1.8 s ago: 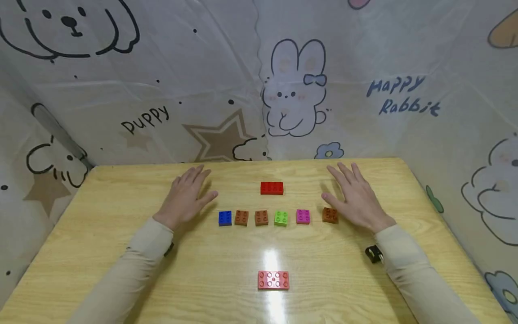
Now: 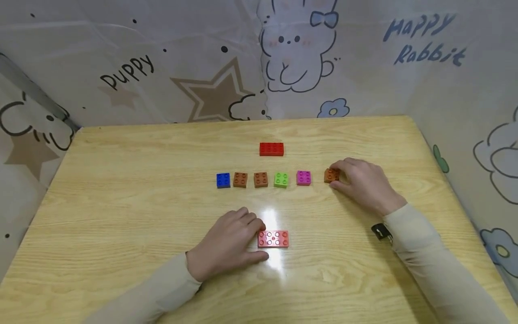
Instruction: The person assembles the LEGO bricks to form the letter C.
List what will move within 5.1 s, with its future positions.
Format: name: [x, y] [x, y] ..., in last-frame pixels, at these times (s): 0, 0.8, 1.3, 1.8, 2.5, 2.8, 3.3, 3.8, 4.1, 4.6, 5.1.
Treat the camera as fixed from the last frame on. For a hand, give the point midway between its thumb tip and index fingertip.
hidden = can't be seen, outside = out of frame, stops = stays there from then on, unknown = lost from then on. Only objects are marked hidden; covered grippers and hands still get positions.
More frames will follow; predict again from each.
brown 2x2 brick: [332, 176] [310, 203] [299, 223] [291, 235] stops
right hand: [329, 175] [308, 201] [295, 222] [287, 234] stops

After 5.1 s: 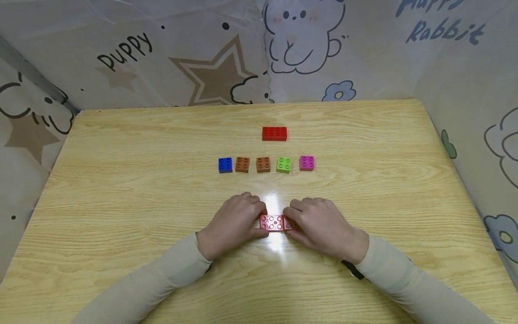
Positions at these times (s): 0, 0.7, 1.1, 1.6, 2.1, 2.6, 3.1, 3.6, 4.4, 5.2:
blue 2x2 brick: [225, 165] [225, 165] [225, 165] [226, 170] [245, 204] [256, 217] [259, 218] stops
left hand: [266, 225] [253, 194] [234, 165] [232, 172] [253, 204] [264, 218] [267, 220] [267, 220] [267, 221] [268, 217]

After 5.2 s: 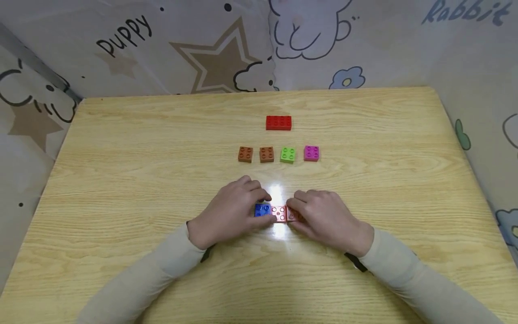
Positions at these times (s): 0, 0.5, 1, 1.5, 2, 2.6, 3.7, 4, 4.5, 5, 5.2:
brown 2x2 brick: [245, 154] [245, 154] [245, 154] [245, 154] [245, 154] [245, 154] [245, 162] [249, 170] [257, 193] [259, 202] [261, 205]
left hand: [271, 209] [258, 180] [252, 166] [248, 157] [248, 153] [248, 153] [248, 163] [253, 173] [259, 196] [263, 205] [263, 207]

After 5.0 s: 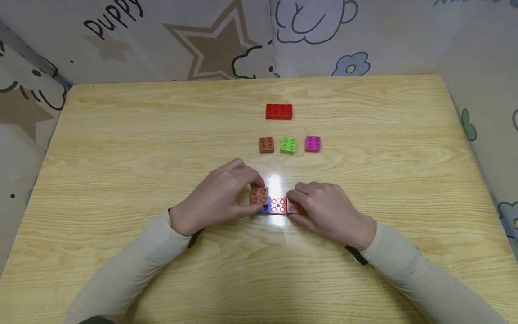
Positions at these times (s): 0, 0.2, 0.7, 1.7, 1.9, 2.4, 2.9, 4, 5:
left hand: [263, 198] [263, 200] [264, 202] [264, 203] [264, 204] [264, 203] [263, 203] [265, 203] [265, 173]
right hand: [288, 206] [288, 206] [289, 205] [288, 205] [287, 205] [266, 202] [265, 201] [285, 203] [285, 205]

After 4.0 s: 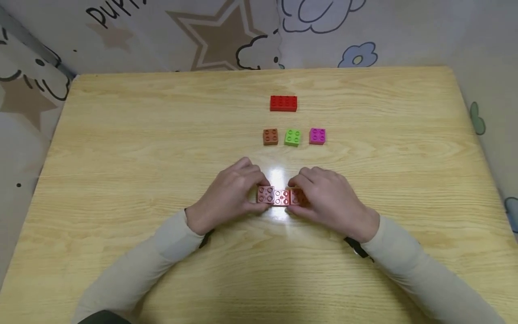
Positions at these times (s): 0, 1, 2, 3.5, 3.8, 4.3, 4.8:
brown 2x2 brick: [270, 137] [270, 137] [270, 137] [263, 178] [265, 187] [266, 192] [266, 193]
left hand: [269, 196] [269, 166] [270, 139] [261, 179] [262, 188] [264, 194] [265, 194]

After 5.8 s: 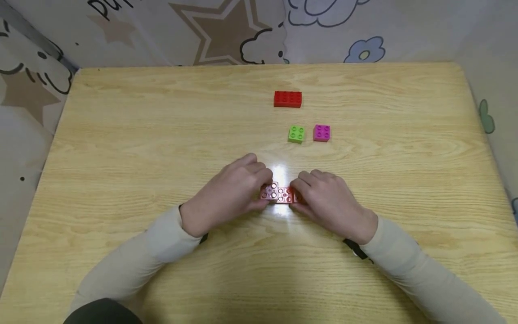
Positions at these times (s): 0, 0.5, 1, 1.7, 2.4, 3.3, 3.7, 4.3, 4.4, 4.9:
lime green 2x2 brick: [296, 134] [296, 134] [296, 134] [296, 134] [296, 134] [296, 136] [295, 140] [271, 157] [270, 163] [269, 185]
left hand: [266, 194] [267, 195] [266, 195] [268, 196] [268, 196] [298, 137] [294, 145] [273, 160] [272, 166] [271, 188]
right hand: [290, 195] [279, 193] [273, 193] [276, 193] [296, 195] stops

